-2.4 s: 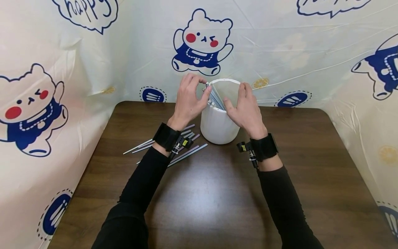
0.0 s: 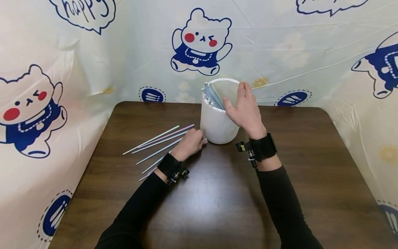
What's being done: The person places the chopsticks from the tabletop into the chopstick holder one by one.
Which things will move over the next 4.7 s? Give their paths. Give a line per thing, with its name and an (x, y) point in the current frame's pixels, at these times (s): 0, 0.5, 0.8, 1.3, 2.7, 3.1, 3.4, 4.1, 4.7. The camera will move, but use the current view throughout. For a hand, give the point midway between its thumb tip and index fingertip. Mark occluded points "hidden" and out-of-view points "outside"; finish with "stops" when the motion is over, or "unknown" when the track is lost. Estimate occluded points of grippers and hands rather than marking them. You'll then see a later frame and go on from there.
light blue chopstick: (177, 158) (174, 151) (174, 144) (174, 110) (197, 53) (208, 59) (213, 72) (208, 84) (209, 97)
left hand: (203, 142) (201, 133) (200, 121) (192, 90) (197, 14) (204, 23) (213, 37) (211, 58) (211, 80)

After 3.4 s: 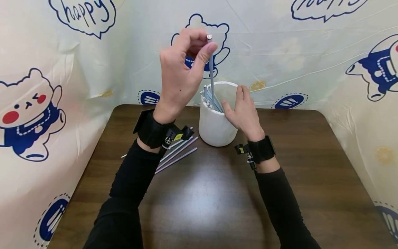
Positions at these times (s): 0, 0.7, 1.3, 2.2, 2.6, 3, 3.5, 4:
light blue chopstick: (211, 75) (210, 87) (211, 100) hidden hidden hidden hidden hidden
left hand: (211, 41) (209, 62) (210, 83) (211, 98) (192, 102) (193, 128) (191, 154) (190, 148)

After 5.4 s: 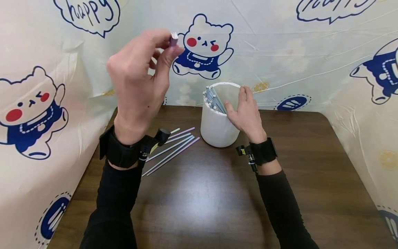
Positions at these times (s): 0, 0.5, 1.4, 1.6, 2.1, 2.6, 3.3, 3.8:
light purple chopstick: (170, 66) (192, 48) (206, 75) (207, 80) (206, 87) (209, 94) (211, 100) hidden
left hand: (175, 40) (184, 24) (206, 51) (205, 55) (202, 66) (202, 78) (203, 88) (196, 121)

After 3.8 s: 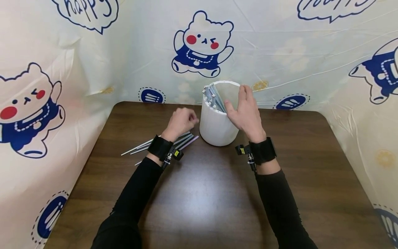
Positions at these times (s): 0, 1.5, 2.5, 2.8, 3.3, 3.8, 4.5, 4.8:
light purple chopstick: (178, 151) (170, 124) (163, 54) (175, 40) (209, 61) (214, 74) (217, 86) (217, 91)
left hand: (196, 120) (191, 101) (159, 22) (163, 3) (206, 29) (214, 45) (213, 61) (211, 68)

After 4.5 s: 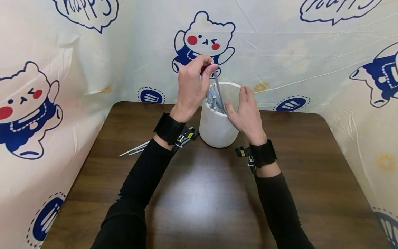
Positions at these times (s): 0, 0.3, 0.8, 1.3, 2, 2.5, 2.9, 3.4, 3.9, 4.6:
light purple chopstick: (218, 88) (218, 93) (218, 96) (219, 99) stops
light blue chopstick: (172, 150) (172, 150) (172, 150) (172, 150) (172, 150) (170, 151) (168, 151) (168, 143) (171, 121) (165, 64)
left hand: (215, 62) (213, 69) (211, 73) (203, 72) (190, 128) (190, 140) (191, 138) (193, 125) (191, 99) (165, 28)

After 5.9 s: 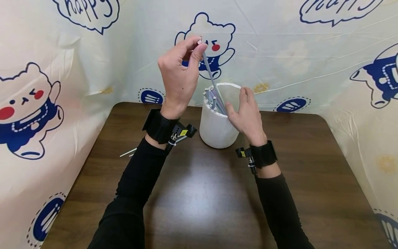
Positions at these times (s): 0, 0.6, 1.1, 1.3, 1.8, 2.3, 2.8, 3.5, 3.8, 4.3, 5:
light blue chopstick: (210, 73) (209, 77) (212, 88) (213, 91) (217, 98) hidden hidden hidden hidden hidden hidden
light blue chopstick: (167, 145) (167, 145) (167, 145) (167, 145) (167, 145) (167, 145) (167, 145) (164, 146) (162, 144) (159, 133) (160, 71)
left hand: (202, 41) (200, 47) (203, 61) (206, 67) (210, 79) (199, 75) (190, 130) (190, 138) (190, 132) (188, 111) (176, 44)

